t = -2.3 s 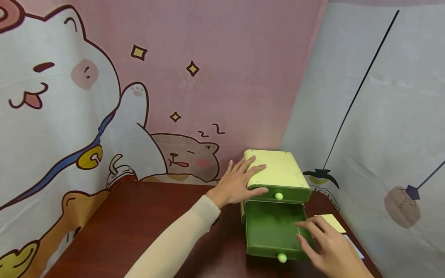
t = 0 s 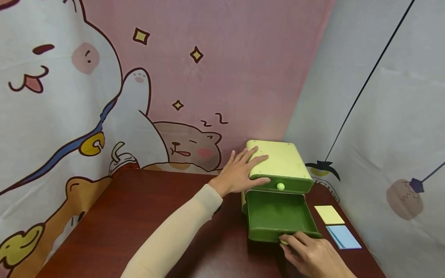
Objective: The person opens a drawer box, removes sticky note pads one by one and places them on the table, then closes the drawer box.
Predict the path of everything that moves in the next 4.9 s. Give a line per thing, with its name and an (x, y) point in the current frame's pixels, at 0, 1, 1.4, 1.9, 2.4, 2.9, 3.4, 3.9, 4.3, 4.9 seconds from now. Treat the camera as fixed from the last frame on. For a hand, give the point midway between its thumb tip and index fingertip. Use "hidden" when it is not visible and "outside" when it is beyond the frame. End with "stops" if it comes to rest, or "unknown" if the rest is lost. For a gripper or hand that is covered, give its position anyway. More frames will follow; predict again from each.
green drawer with round knob: (281, 222) (280, 211) (278, 207) (275, 201) (272, 199) stops
right hand: (287, 248) (285, 226) (282, 220) (279, 211) (276, 207) (276, 206) (277, 205) (273, 212) stops

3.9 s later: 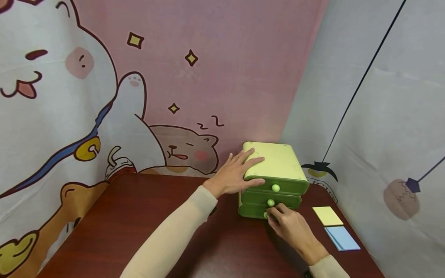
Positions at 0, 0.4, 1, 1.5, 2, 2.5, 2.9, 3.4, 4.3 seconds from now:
green drawer with round knob: (265, 212) (265, 213) (265, 212) (265, 213) (267, 214) (267, 216) (268, 219) (269, 222) (269, 228)
right hand: (271, 214) (272, 218) (271, 218) (271, 218) (272, 221) (273, 226) (274, 231) (274, 237) (275, 247)

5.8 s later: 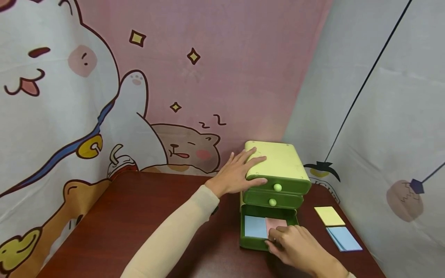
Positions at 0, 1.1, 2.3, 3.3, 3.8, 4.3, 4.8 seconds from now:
right hand: (277, 246) (268, 232) (259, 236) (259, 232) (259, 237) (254, 230) (256, 230)

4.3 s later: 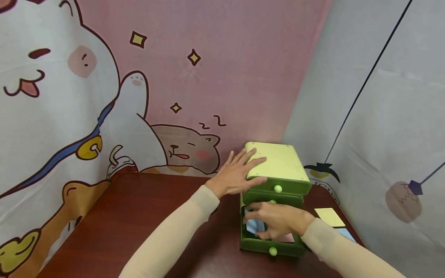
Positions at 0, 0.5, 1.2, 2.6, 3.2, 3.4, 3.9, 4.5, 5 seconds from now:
blue sticky note pad: (254, 224) (250, 223) (250, 227) (261, 221) (288, 222) (297, 223) (318, 223) (320, 237) (317, 238)
right hand: (254, 231) (256, 231) (247, 231) (258, 225) (284, 224) (294, 225) (314, 225) (318, 238) (314, 239)

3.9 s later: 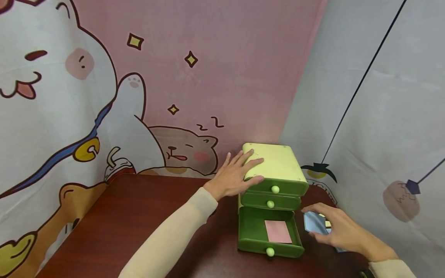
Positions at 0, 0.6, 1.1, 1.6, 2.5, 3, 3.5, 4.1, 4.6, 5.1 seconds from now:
blue sticky note pad: (315, 223) (317, 236) (313, 236) (312, 236) (313, 245) stops
right hand: (311, 225) (316, 239) (312, 240) (309, 238) (310, 230) (306, 225) (300, 226) (289, 229) (282, 233) (282, 236)

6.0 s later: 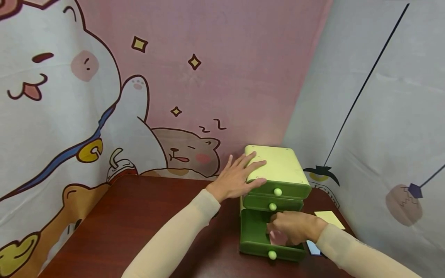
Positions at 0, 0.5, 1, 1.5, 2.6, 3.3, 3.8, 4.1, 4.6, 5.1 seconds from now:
pink sticky note pad: (277, 236) (277, 237) (276, 237) (276, 237) (276, 236) (275, 232) (278, 230) (280, 230) (282, 227) (287, 223)
right hand: (284, 241) (281, 241) (279, 240) (278, 239) (278, 241) (276, 239) (279, 237) (280, 236) (283, 233) (288, 226)

